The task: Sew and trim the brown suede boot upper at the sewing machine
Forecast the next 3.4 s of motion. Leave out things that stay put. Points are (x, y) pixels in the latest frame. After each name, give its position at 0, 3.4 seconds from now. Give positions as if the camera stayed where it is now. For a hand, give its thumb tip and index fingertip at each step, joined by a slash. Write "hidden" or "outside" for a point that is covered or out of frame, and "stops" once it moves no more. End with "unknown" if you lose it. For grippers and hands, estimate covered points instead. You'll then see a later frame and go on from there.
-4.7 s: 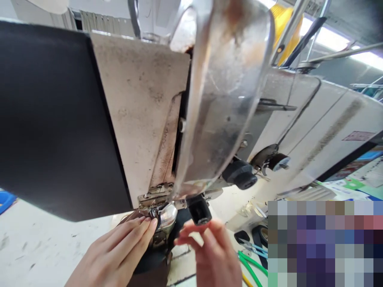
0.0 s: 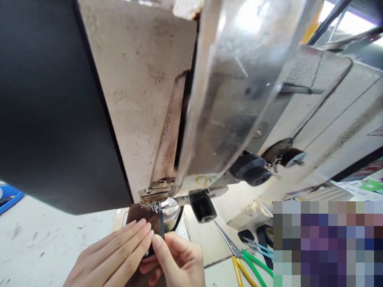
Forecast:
brown suede boot upper: (147, 247) (152, 264)
left hand: (132, 269)/(146, 242) (140, 199)/(141, 211)
right hand: (155, 232)/(149, 256) (154, 255)/(159, 238)

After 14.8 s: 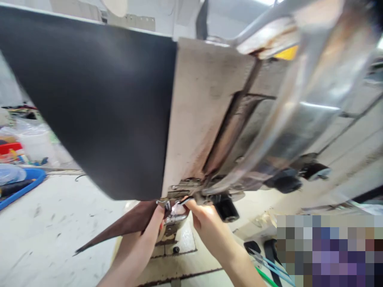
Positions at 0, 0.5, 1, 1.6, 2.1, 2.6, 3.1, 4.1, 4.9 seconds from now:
brown suede boot upper: (133, 221) (102, 251) (67, 286) (82, 277) (103, 258) outside outside outside outside
scissors with green and yellow handles: (263, 275) (263, 275) (250, 281) outside outside outside outside outside outside
right hand: (200, 213)/(182, 209) (222, 214)/(209, 201) outside/(258, 286) outside outside outside outside outside outside

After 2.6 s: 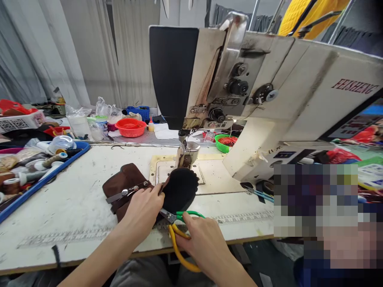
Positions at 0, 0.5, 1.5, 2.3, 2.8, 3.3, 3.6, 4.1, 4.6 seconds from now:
brown suede boot upper: (151, 195) (159, 199) (157, 201) (154, 198) (154, 198) (154, 199) (153, 199) (151, 198) (151, 204)
scissors with green and yellow handles: (173, 220) (173, 223) (161, 213) (180, 217) (175, 216) (180, 236) (178, 229) (171, 228) (197, 236)
left hand: (147, 205)/(159, 202) (157, 193)/(157, 196) (160, 193)/(159, 195) (123, 223)/(146, 205) (132, 215)/(141, 212) (140, 217)/(143, 216) (143, 216)/(145, 209) (141, 216)/(143, 212) unknown
right hand: (180, 234)/(186, 230) (178, 237)/(184, 234) (162, 223)/(170, 219) (189, 224)/(194, 219) (187, 221)/(188, 213) (193, 247)/(195, 242) (190, 241)/(193, 237) (179, 240)/(184, 234) (204, 250)/(207, 247)

